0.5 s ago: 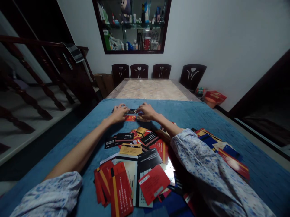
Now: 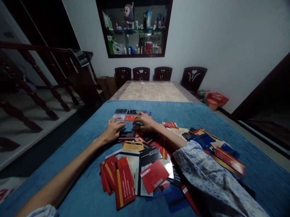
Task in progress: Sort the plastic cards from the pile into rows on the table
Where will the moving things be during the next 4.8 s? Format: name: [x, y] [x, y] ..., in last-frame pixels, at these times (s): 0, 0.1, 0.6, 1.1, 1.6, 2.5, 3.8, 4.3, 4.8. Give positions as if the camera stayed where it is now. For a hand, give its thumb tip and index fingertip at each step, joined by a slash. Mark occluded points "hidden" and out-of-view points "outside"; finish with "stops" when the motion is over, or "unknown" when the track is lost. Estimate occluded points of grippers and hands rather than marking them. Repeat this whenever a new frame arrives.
black card with white text: [128, 134] [128, 134] [126, 134] [125, 134] [124, 132] [125, 129] [122, 124] [120, 123] [119, 122]
left hand: [121, 128]/[127, 127] [120, 131]/[126, 130] [121, 137]/[125, 136] [119, 138]/[122, 133] [117, 131]/[120, 131] [118, 130]/[122, 126] [117, 130]/[120, 119] [115, 128]/[119, 119] [114, 126]/[119, 118]
right hand: [136, 126]/[133, 126] [135, 129]/[131, 128] [130, 134]/[127, 134] [130, 138]/[128, 133] [131, 129]/[129, 129] [132, 127]/[127, 123] [129, 128]/[124, 118] [126, 129]/[126, 120] [124, 127]/[125, 119]

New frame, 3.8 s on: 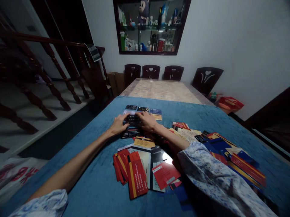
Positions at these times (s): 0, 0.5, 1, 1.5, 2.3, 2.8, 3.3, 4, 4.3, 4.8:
black card with white text: [133, 119] [131, 118] [130, 117] [131, 109] [131, 107] [131, 107] [132, 106] stops
left hand: [127, 124]/[131, 115] [126, 123]/[130, 115] [124, 120]/[130, 114] [125, 112]/[129, 107] [126, 109]/[130, 106] unknown
right hand: [140, 124]/[135, 114] [136, 124]/[136, 115] [135, 122]/[136, 115] [135, 114]/[136, 110] [136, 110]/[136, 108] [136, 110]/[136, 108] [136, 109]/[136, 105] [157, 111]/[152, 111] [162, 120]/[157, 120] [165, 136]/[158, 133]

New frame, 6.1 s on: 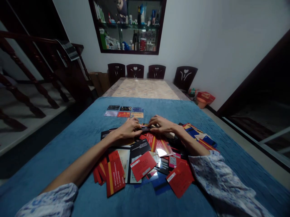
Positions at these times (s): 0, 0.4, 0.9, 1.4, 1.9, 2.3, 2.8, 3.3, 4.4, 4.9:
black card with white text: [145, 128] [144, 126] [142, 122] [143, 122] [143, 122] [142, 123] [142, 123] [141, 123] [122, 115] [115, 109]
left hand: [141, 131]/[140, 134] [138, 124]/[139, 127] [134, 124]/[140, 119] [135, 127]/[140, 118] [136, 128]/[139, 118] [136, 128]/[139, 119] [136, 128]/[138, 121] [135, 128]/[137, 121] [117, 119]/[120, 113] [112, 114]/[114, 110]
right hand: [150, 131]/[147, 129] [148, 123]/[147, 125] [149, 122]/[145, 119] [149, 125]/[144, 118] [148, 127]/[145, 118] [148, 127]/[144, 118] [148, 127]/[145, 120] [147, 128]/[144, 121] [128, 119]/[128, 114] [119, 115]/[123, 110]

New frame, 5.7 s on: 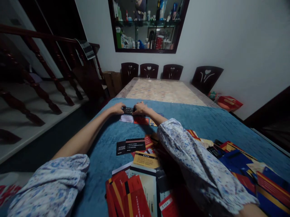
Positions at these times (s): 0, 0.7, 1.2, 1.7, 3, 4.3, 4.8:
right hand: [132, 115]/[134, 110] [133, 114]/[134, 111] [134, 116]/[134, 112] [143, 111]/[142, 109] [198, 137]/[195, 137] [201, 150]/[195, 143] [204, 147]/[196, 143]

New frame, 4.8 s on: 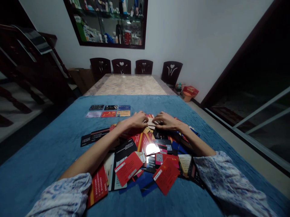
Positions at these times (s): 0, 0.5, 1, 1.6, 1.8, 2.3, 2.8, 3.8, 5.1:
pale gold card: [151, 124] [151, 123] [151, 119] [151, 117] [150, 117] [151, 118] [150, 120] [148, 118] [137, 107]
left hand: [147, 125]/[145, 126] [146, 123]/[144, 125] [146, 121]/[148, 120] [141, 119]/[147, 118] [140, 118]/[147, 116] [141, 118]/[148, 112] [142, 121]/[149, 116] [143, 122]/[145, 114] [133, 111]/[134, 107]
right hand: [156, 126]/[152, 125] [155, 126]/[151, 123] [156, 121]/[151, 121] [155, 118]/[154, 118] [155, 117]/[153, 117] [154, 118]/[151, 117] [153, 119]/[149, 116] [154, 123]/[149, 114] [142, 111]/[142, 108]

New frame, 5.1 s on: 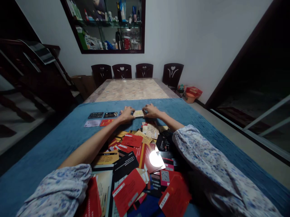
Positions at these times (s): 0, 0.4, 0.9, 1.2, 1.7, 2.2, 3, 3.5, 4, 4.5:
red card: [132, 140] [132, 140] [132, 140] [132, 140] [132, 140] [132, 140] [134, 139] [135, 137] [135, 133] [136, 131]
left hand: [134, 118]/[135, 113] [133, 117]/[134, 114] [133, 118]/[134, 116] [133, 117]/[134, 115] [131, 121]/[134, 117] [128, 134]/[131, 131] [132, 145]/[133, 141] [133, 141]/[133, 143] [126, 134]/[131, 134] [128, 133]/[131, 134]
right hand: [144, 117]/[144, 114] [143, 117]/[143, 114] [143, 117]/[143, 114] [143, 117]/[143, 113] [143, 119]/[140, 117] [139, 130]/[136, 129] [137, 146]/[136, 140] [137, 143]/[136, 139] [142, 134]/[139, 135] [142, 133]/[139, 133]

